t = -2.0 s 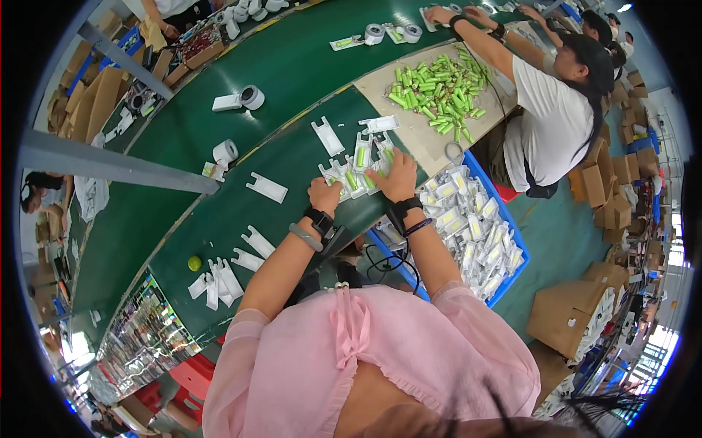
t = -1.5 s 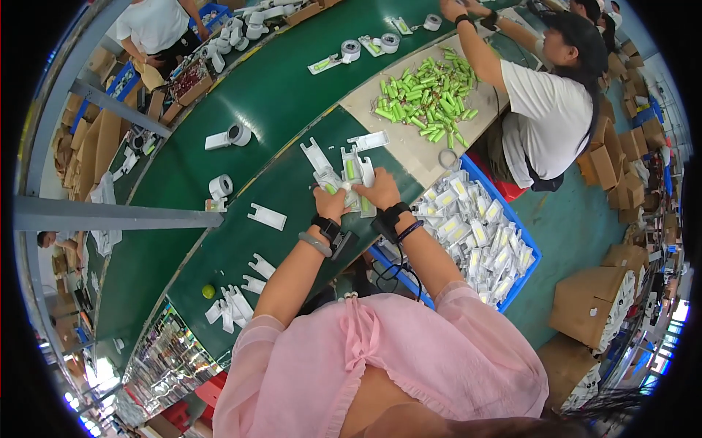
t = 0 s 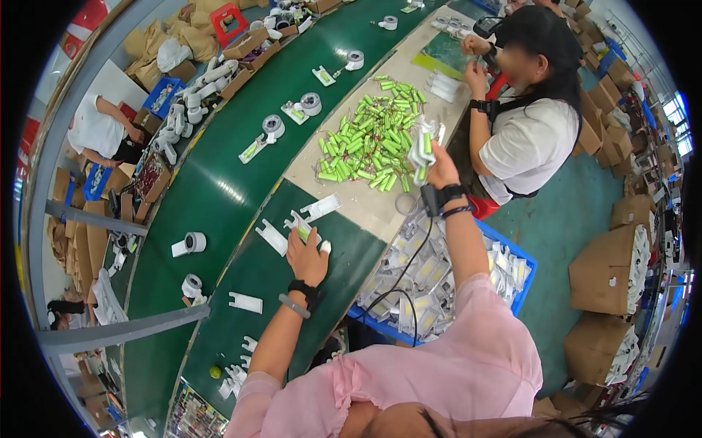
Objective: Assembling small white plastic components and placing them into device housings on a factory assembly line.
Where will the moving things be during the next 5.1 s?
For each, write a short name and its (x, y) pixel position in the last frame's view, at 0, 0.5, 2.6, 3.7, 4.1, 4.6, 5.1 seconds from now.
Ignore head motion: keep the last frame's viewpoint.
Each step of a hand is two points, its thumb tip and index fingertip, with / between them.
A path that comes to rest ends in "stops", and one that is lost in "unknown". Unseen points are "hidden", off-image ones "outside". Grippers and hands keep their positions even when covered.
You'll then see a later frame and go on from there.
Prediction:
bunch of white plastic housings with green batteries: (422, 148) (424, 107) (433, 121) (433, 121) hidden hidden hidden
white plastic housing with green battery: (302, 230) (301, 248) hidden hidden hidden hidden hidden
white forked plastic housing: (320, 208) (320, 208) (316, 213) (272, 240) (272, 245) (272, 245) hidden
pair of white forked plastic housings: (250, 351) (250, 351) (258, 352) (247, 321) (248, 329) (248, 329) hidden
left hand: (321, 250)/(312, 229) (312, 269)/(308, 255) (285, 353)/(255, 342) (279, 329)/(257, 319) (273, 385)/(258, 378) outside outside
right hand: (432, 143)/(422, 138) (429, 96)/(442, 98) (344, 208)/(330, 196) (301, 224)/(299, 209) (322, 304)/(324, 294) (255, 435)/(251, 428) outside

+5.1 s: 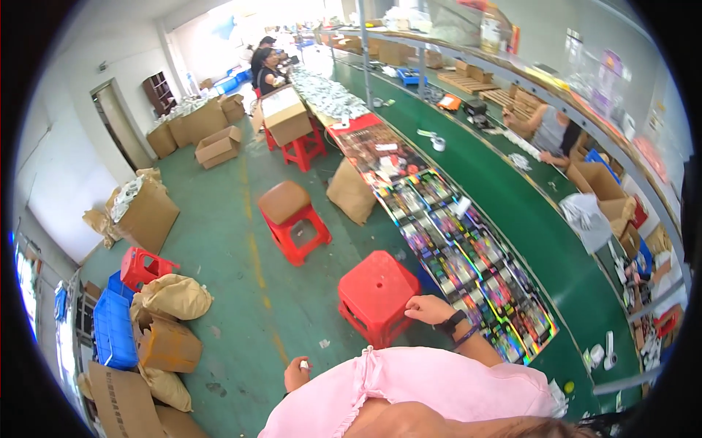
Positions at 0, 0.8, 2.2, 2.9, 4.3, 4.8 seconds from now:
white round fan head with wired green battery: hidden (273, 82) (273, 82) (273, 82) (301, 64) (336, 75)
left hand: (302, 366)/(305, 358) (245, 249)/(246, 242) (289, 110)/(288, 110) (270, 98)/(266, 103) (294, 58)/(298, 57) (340, 71)/(347, 73)
right hand: (408, 314)/(411, 309) (326, 255)/(331, 256) (395, 187)/(397, 189) (395, 151)/(397, 154) (388, 138)/(390, 143) (362, 117)/(374, 110)

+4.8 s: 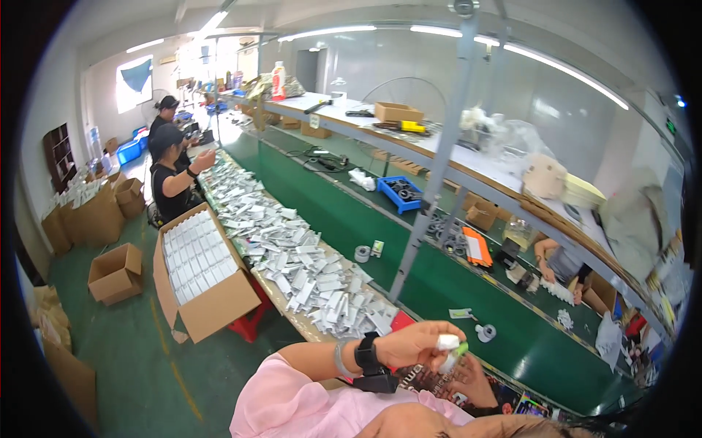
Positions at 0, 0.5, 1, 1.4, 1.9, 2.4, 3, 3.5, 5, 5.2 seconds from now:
white round fan head with wired green battery: (451, 361) (484, 426) outside outside outside stops
white fan head with housing and green battery: (476, 325) (476, 325) (476, 325) (476, 325) (457, 317) (495, 345) (522, 405) (529, 417) (542, 405) (542, 406)
left hand: (451, 339)/(463, 338) (479, 433)/(483, 432) outside (445, 341)/(444, 341) (442, 311)/(443, 300) (495, 349)/(495, 341) (523, 412)/(528, 401) (525, 406)/(528, 406) (527, 419)/(538, 405) (525, 421)/(537, 406)
right hand: (450, 384)/(462, 359) (474, 432)/(470, 413) outside outside outside (504, 380)/(515, 369) (520, 414)/(521, 411) (537, 424)/(544, 420) (533, 417)/(540, 412) (533, 417)/(540, 413)

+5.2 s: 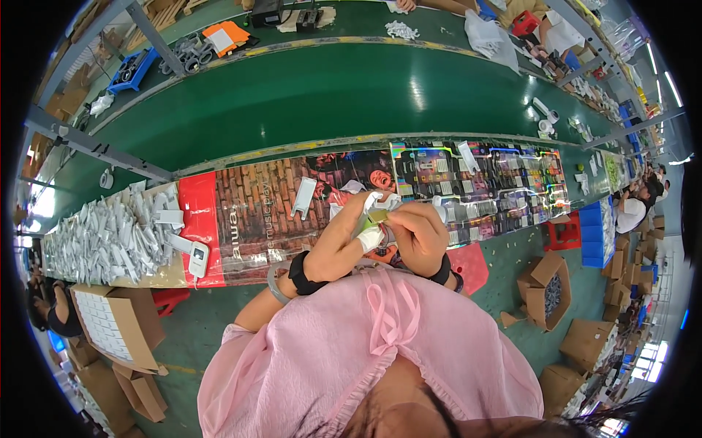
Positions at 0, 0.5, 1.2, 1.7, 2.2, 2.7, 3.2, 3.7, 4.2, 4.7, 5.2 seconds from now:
white fan head with housing and green battery: (376, 211) (376, 215) (362, 211) (350, 202) (270, 141) (258, 128) (239, 141) stops
flat white plastic cover: (304, 196) (304, 196) (304, 196) (304, 196) (304, 196) (304, 196) (304, 196) (304, 196) (306, 187) (164, 237) hidden
left hand: (376, 235)/(384, 196) (380, 226)/(388, 194) (370, 216)/(375, 204) (366, 206)/(367, 200) (280, 135)/(283, 138) (247, 125)/(249, 129) (248, 208)/(247, 201) (306, 245)/(304, 236) (306, 203)/(290, 192) (161, 243)/(161, 237) (224, 231)/(223, 219)
right hand: (387, 220)/(392, 214) (388, 223)/(393, 217) (382, 220)/(381, 213) (385, 214)/(385, 205) (377, 222)/(377, 214) (370, 246)/(371, 238) (363, 258)/(364, 249) (395, 284)/(395, 274) (428, 292)/(430, 286) (402, 274)/(405, 267) (405, 281)/(408, 274)

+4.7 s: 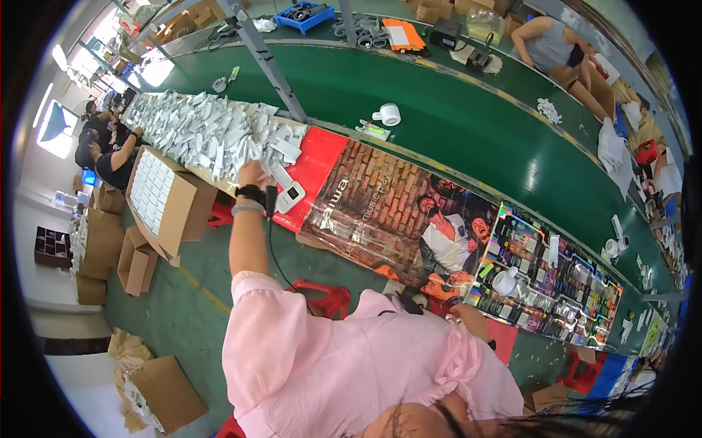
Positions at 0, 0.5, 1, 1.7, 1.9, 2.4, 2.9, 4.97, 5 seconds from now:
white round fan head with wired green battery: (506, 283) (506, 283) (506, 283) (506, 283) (506, 283) (506, 283) (509, 276) (630, 353) (632, 350)
left hand: (251, 168)/(253, 163) (320, 191)/(324, 181) (433, 277)/(433, 276) (433, 253)/(423, 261) (431, 259)/(425, 266) (459, 270)/(459, 266) (493, 281)/(501, 253) (613, 345)/(614, 343) (614, 340)/(616, 337)
right hand: (446, 316)/(451, 311) (445, 323)/(451, 319) (446, 345)/(450, 344) (454, 380)/(455, 378) (465, 375)/(466, 374) (477, 363)/(478, 364) (484, 366)/(487, 365) (627, 353)/(627, 348) (628, 351)/(628, 345)

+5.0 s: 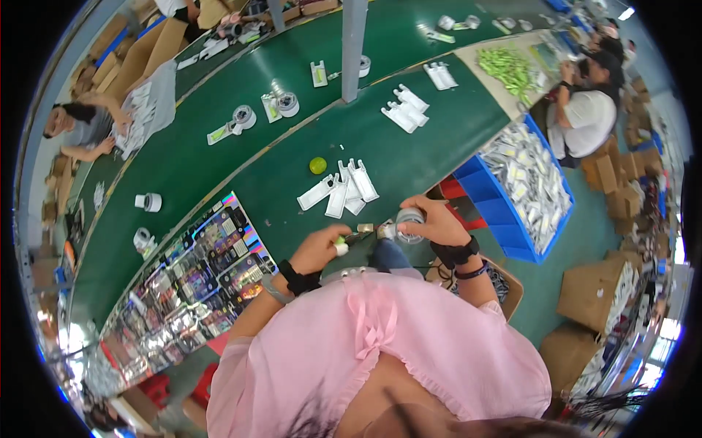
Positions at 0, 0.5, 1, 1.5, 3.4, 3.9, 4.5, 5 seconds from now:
white round fan head with wired green battery: (408, 224) (368, 182) (373, 178) (367, 176) (245, 269) (196, 307) (172, 307) (170, 306)
white forked plastic housing: (316, 193) (319, 196) (326, 195) (318, 199) (228, 271) (185, 293) (164, 291) (167, 292)
left hand: (339, 251)/(344, 238) (303, 204)/(312, 192) (311, 205)/(320, 195) (301, 197)/(302, 181) (245, 270)/(233, 251) (199, 292)/(194, 272) (181, 297)/(172, 273) (182, 301)/(176, 274)
right hand: (399, 233)/(403, 213) (362, 186)/(367, 167) (364, 182)/(373, 168) (362, 182)/(369, 165) (251, 252)/(239, 249) (207, 291)/(197, 289) (182, 291)/(173, 289) (181, 293)/(172, 291)

